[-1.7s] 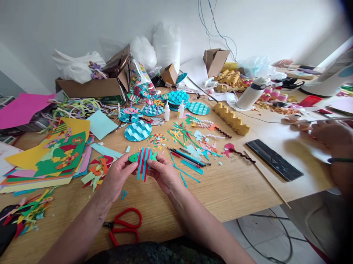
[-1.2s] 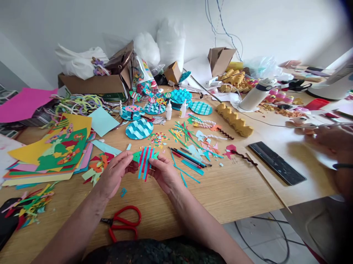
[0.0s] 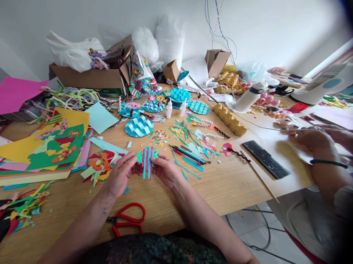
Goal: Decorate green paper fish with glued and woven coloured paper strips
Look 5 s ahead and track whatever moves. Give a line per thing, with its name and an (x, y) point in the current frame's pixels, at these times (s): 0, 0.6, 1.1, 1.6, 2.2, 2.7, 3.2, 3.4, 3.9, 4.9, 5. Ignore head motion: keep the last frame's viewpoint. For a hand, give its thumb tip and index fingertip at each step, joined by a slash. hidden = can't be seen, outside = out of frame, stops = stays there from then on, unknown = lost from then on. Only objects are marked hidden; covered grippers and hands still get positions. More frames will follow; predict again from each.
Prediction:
green paper fish with red and blue strips: (147, 160) (140, 159) (142, 162) (143, 161) (143, 162) (144, 160) (144, 160) (144, 160) (143, 162) (137, 155) (138, 156)
left hand: (138, 158)/(140, 161) (135, 157)/(133, 161) (139, 159)/(140, 161) (141, 159)/(140, 162) (142, 160)/(140, 165) (142, 160)/(141, 164) (143, 160)/(140, 166) (142, 160)/(140, 166) (140, 160)/(140, 160) (129, 156)/(129, 155) (130, 157)/(130, 156)
right hand: (151, 159)/(150, 157) (153, 154)/(156, 153) (142, 168)/(139, 167) (142, 167)/(142, 167) (143, 165)/(144, 167) (142, 166)/(143, 166) (144, 166)/(143, 166) (144, 165)/(144, 166) (152, 160)/(150, 164) (151, 165)/(145, 162) (148, 163)/(145, 162)

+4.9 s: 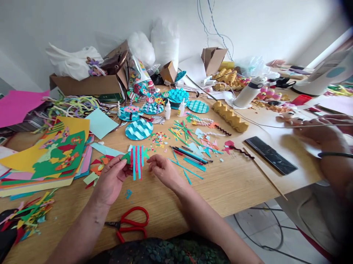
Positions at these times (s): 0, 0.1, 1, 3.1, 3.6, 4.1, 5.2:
green paper fish with red and blue strips: (136, 159) (138, 159) (145, 160) (77, 123) (79, 124) (75, 123) (75, 123)
left hand: (129, 161)/(128, 159) (130, 162)/(130, 160) (138, 165)/(139, 164) (72, 116)/(75, 117) (75, 115)/(75, 115) (63, 120)/(65, 118) (109, 159)/(114, 159)
right hand: (152, 168)/(146, 165) (148, 166)/(146, 165) (151, 161)/(154, 161) (151, 168)/(146, 171) (152, 168)/(146, 171) (146, 170)/(145, 175) (130, 240)/(129, 222)

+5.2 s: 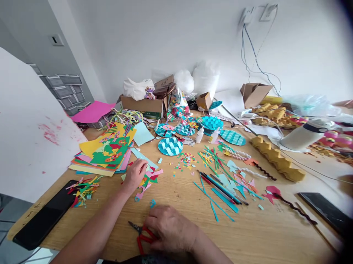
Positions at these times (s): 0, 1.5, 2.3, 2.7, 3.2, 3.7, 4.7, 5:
red-handled scissors: (145, 236) (252, 233) (249, 227) stops
plain green paper fish: hidden hidden hidden hidden (102, 134) (143, 153) (171, 180) (170, 181)
left hand: (146, 164)/(149, 165) (115, 149)/(117, 143) (112, 134)/(112, 130) (113, 135)/(113, 131) (104, 135)/(104, 133) (141, 154)/(139, 153) (157, 176)/(154, 180) (161, 188)/(161, 190)
right hand: (149, 250)/(150, 231) (254, 232)/(252, 226) (167, 197)/(167, 204) (169, 196)/(169, 203) (170, 197)/(169, 203) (174, 193)/(168, 193) (177, 177)/(175, 177) (176, 180)/(173, 179)

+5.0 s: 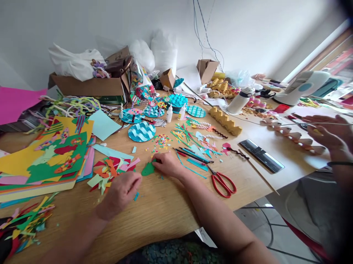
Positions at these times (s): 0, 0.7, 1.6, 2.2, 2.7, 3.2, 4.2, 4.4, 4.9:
small white glue bottle: (169, 114) (169, 114) (169, 114) (169, 114) (168, 108) (151, 153) (156, 156) stops
left hand: (140, 179)/(142, 181) (152, 199)/(156, 203) (143, 192)/(154, 187) (144, 195)/(155, 189) (143, 188)/(152, 183) (151, 155)/(156, 146) (135, 183)/(147, 179) (140, 182)/(148, 178) (142, 183)/(149, 178)
right hand: (155, 164)/(152, 165) (154, 165)/(150, 162) (157, 158)/(159, 162) (170, 124)/(173, 118) (163, 114)/(166, 113) (154, 159)/(149, 157) unknown

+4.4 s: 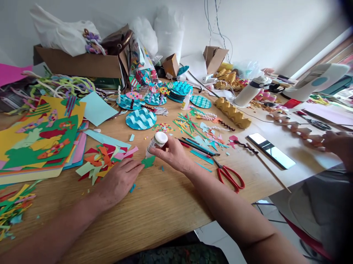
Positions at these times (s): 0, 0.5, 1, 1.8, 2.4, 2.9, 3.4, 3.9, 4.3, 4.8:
small white glue bottle: (157, 143) (155, 145) (151, 148) stops
right hand: (149, 149)/(156, 146) (145, 154)/(152, 147) (143, 157)/(149, 148) (141, 157)/(147, 152) (142, 155)/(147, 147) (143, 156)/(148, 149) (140, 156)/(146, 152) (141, 156)/(146, 149) stops

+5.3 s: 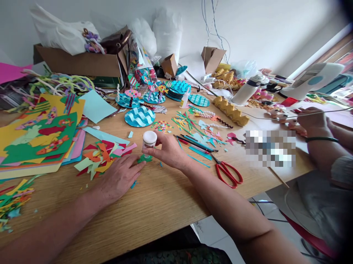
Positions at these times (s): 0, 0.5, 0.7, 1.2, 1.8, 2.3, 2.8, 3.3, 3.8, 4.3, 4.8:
small white glue bottle: (149, 142) (148, 141) (147, 141) (147, 141) (155, 136) (153, 138) (151, 140) (153, 139) (149, 144) stops
right hand: (141, 150)/(146, 144) (139, 151)/(143, 142) (139, 150)/(143, 141) (140, 150)/(144, 141) (146, 144)/(150, 137) (145, 145)/(150, 140) (144, 147)/(147, 142) (146, 146)/(149, 140) (142, 154)/(146, 146) stops

